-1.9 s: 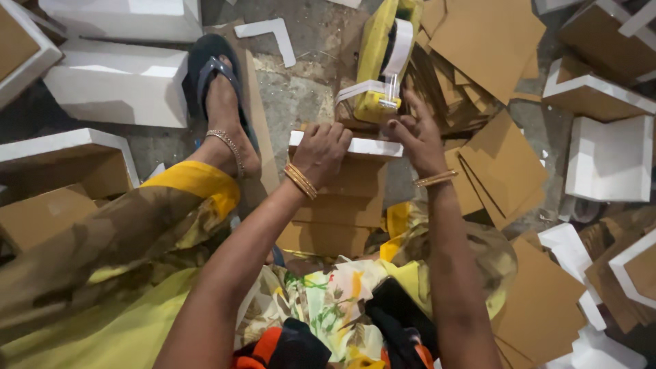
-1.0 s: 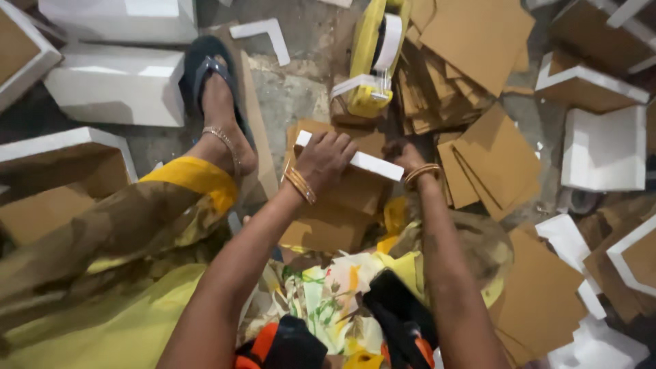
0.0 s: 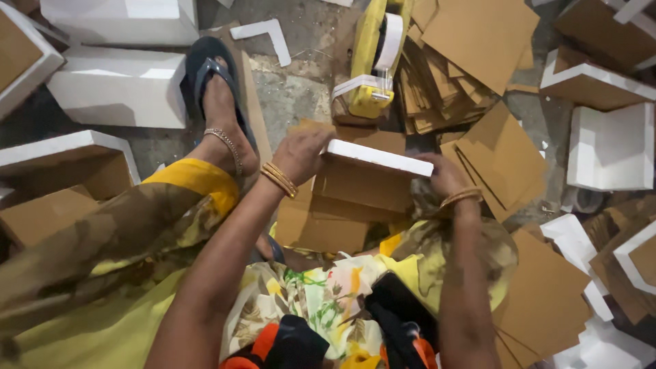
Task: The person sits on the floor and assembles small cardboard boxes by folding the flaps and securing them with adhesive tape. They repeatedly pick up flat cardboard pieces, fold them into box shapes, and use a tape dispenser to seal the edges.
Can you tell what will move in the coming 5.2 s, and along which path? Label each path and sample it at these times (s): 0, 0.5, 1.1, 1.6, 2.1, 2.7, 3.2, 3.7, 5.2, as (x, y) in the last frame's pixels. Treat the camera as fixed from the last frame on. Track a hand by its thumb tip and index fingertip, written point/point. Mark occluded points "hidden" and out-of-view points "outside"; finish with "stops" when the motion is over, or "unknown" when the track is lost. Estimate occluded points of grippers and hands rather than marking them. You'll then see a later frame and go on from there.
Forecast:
white foam corner piece lined with cardboard: (371, 176) (363, 175) (386, 163) (389, 166) (383, 168) (376, 191) (375, 191) (374, 185) (343, 154)
left hand: (322, 149)/(331, 137) (324, 152)/(328, 140) (338, 149)/(347, 128) (346, 154)/(350, 128) (335, 151)/(349, 120) (338, 169)/(341, 157) (331, 167)/(339, 152) (363, 174)/(367, 149) (346, 154)/(341, 125)
right hand: (420, 177)/(412, 160) (379, 107)/(378, 108) (353, 163)/(351, 166) (353, 172)/(350, 169) (365, 115)/(383, 79) (357, 147)/(360, 130) (363, 146)/(361, 137) (365, 138)/(362, 129) (374, 184)/(366, 180)

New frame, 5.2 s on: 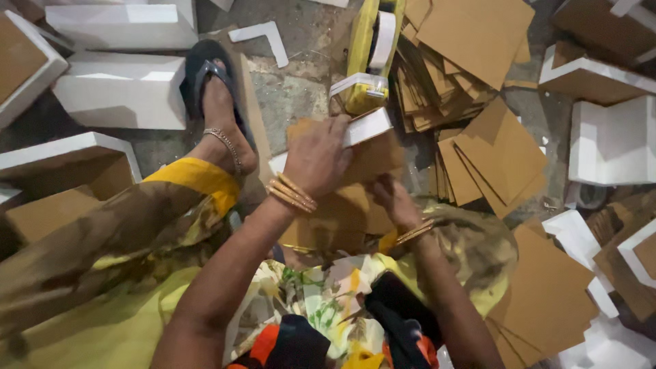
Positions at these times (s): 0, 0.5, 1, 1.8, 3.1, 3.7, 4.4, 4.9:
white foam corner piece lined with cardboard: (343, 154) (320, 160) (323, 157) (323, 158) (329, 156) (334, 170) (363, 171) (361, 166)
left hand: (346, 154)/(340, 125) (343, 156)/(344, 126) (332, 145)/(342, 124) (336, 141)/(336, 131) (337, 149)/(345, 131) (349, 176)/(353, 158) (327, 153)/(338, 133) (313, 152)/(329, 128)
right hand: (375, 183)/(367, 180) (371, 163)/(384, 125) (371, 161)/(370, 137) (368, 149)/(368, 147) (372, 122)/(386, 93) (373, 152)/(378, 131) (398, 172)/(403, 147) (402, 162)/(402, 143)

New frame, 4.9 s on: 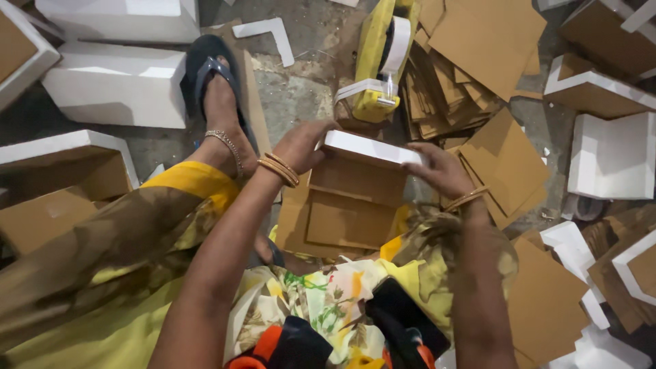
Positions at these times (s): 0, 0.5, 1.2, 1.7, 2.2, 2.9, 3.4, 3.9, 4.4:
white foam corner piece lined with cardboard: (367, 167) (372, 164) (394, 149) (387, 165) (375, 187) (371, 196) (378, 194) (380, 185) (500, 174)
left hand: (320, 150)/(337, 127) (337, 146)/(347, 123) (372, 143)/(362, 117) (346, 143)/(363, 117) (339, 164)/(358, 148) (337, 173)/(353, 155) (361, 187)/(370, 136) (350, 173)/(356, 134) (318, 132)/(313, 117)
right hand: (409, 164)/(409, 145) (391, 104)/(392, 103) (362, 157)/(359, 158) (384, 129)/(405, 93) (369, 146)/(384, 108) (387, 161)/(402, 142) (392, 198)/(393, 171) (390, 191)/(390, 169) (509, 194)/(518, 183)

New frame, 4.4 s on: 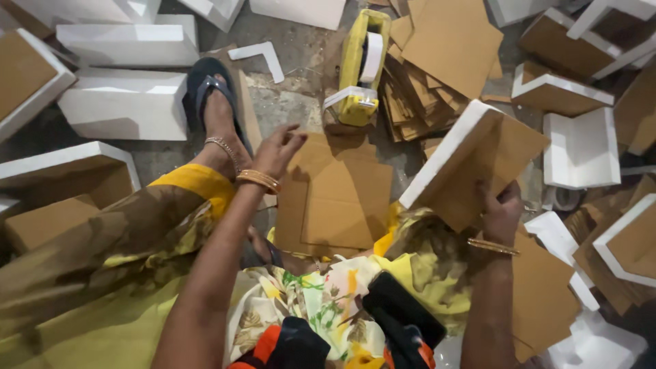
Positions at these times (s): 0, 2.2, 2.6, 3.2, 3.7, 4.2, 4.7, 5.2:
white foam corner piece: hidden (235, 43) (322, 183) (319, 191) (325, 188) (330, 183) (326, 173) (331, 172)
brown cardboard sheet: (346, 203) (324, 190) (352, 152) (333, 166) hidden hidden hidden hidden
left hand: (302, 138)/(297, 124) (213, 64)/(194, 38) (331, 243)/(337, 233) (326, 238)/(350, 209) (327, 193)/(339, 176) (310, 176)/(306, 145) (326, 168)/(323, 150) (328, 169)/(325, 147)
right hand: (483, 181)/(491, 170) (365, 182)/(376, 160) (380, 165)/(380, 157) (352, 189)/(359, 171) (355, 189)/(359, 168) (357, 181)/(374, 144) (351, 171)/(357, 148) (375, 81)/(372, 89)

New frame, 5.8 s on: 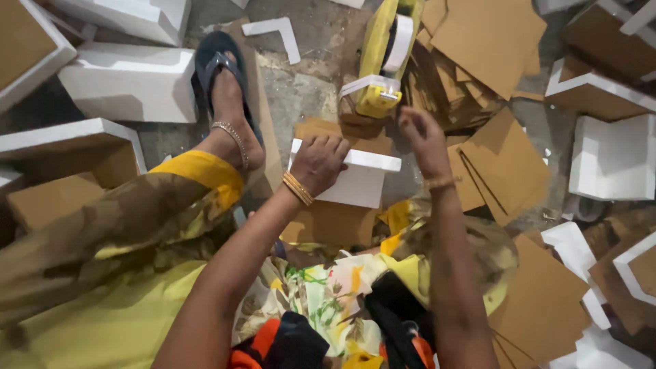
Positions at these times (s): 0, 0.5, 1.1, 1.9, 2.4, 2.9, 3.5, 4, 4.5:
white foam corner piece: (346, 172) (344, 172) (347, 171) (347, 171) (349, 171) (351, 171) (350, 170) (349, 160) (348, 159)
brown cardboard sheet: (505, 161) (505, 161) (505, 161) (505, 161) (505, 158) (508, 159) (518, 157) (335, 192) (330, 190)
right hand: (403, 123)/(403, 111) (377, 172)/(383, 149) (377, 165)/(380, 148) (414, 85)/(406, 86) (492, 164)/(523, 145) (503, 178)/(545, 135) (554, 166)/(557, 156) (359, 195)/(359, 187) (347, 174)/(352, 156)

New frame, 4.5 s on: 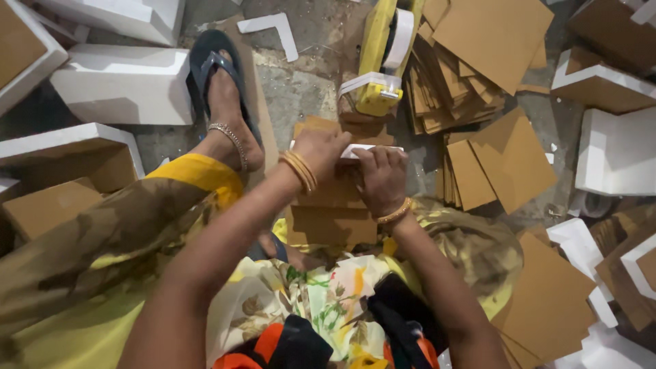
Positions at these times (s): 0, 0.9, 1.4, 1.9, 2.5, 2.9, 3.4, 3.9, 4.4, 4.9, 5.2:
white foam corner piece: (351, 153) (347, 156) (349, 153) (349, 155) (359, 158) (362, 157) (362, 153) (352, 149) (338, 142) stops
brown cardboard sheet: (333, 184) (342, 180) (340, 175) (340, 177) (348, 179) (348, 180) (351, 176) (355, 174) (342, 168) (350, 169) (350, 170)
left hand: (345, 161)/(344, 139) (312, 165)/(309, 140) (327, 162)/(306, 145) (325, 161)/(306, 147) (334, 165)/(314, 143) (331, 161)/(316, 146) (333, 152)/(336, 136) (349, 154)/(353, 136) (333, 142)/(339, 128) stops
right hand: (350, 168)/(355, 150) (373, 160)/(378, 149) (357, 163)/(374, 145) (365, 165)/(375, 155) (368, 168)/(389, 154) (371, 168)/(389, 159) (369, 163)/(389, 154) (363, 161)/(381, 150) (353, 151)/(369, 139) (421, 108)/(416, 101) (397, 87)/(396, 88)

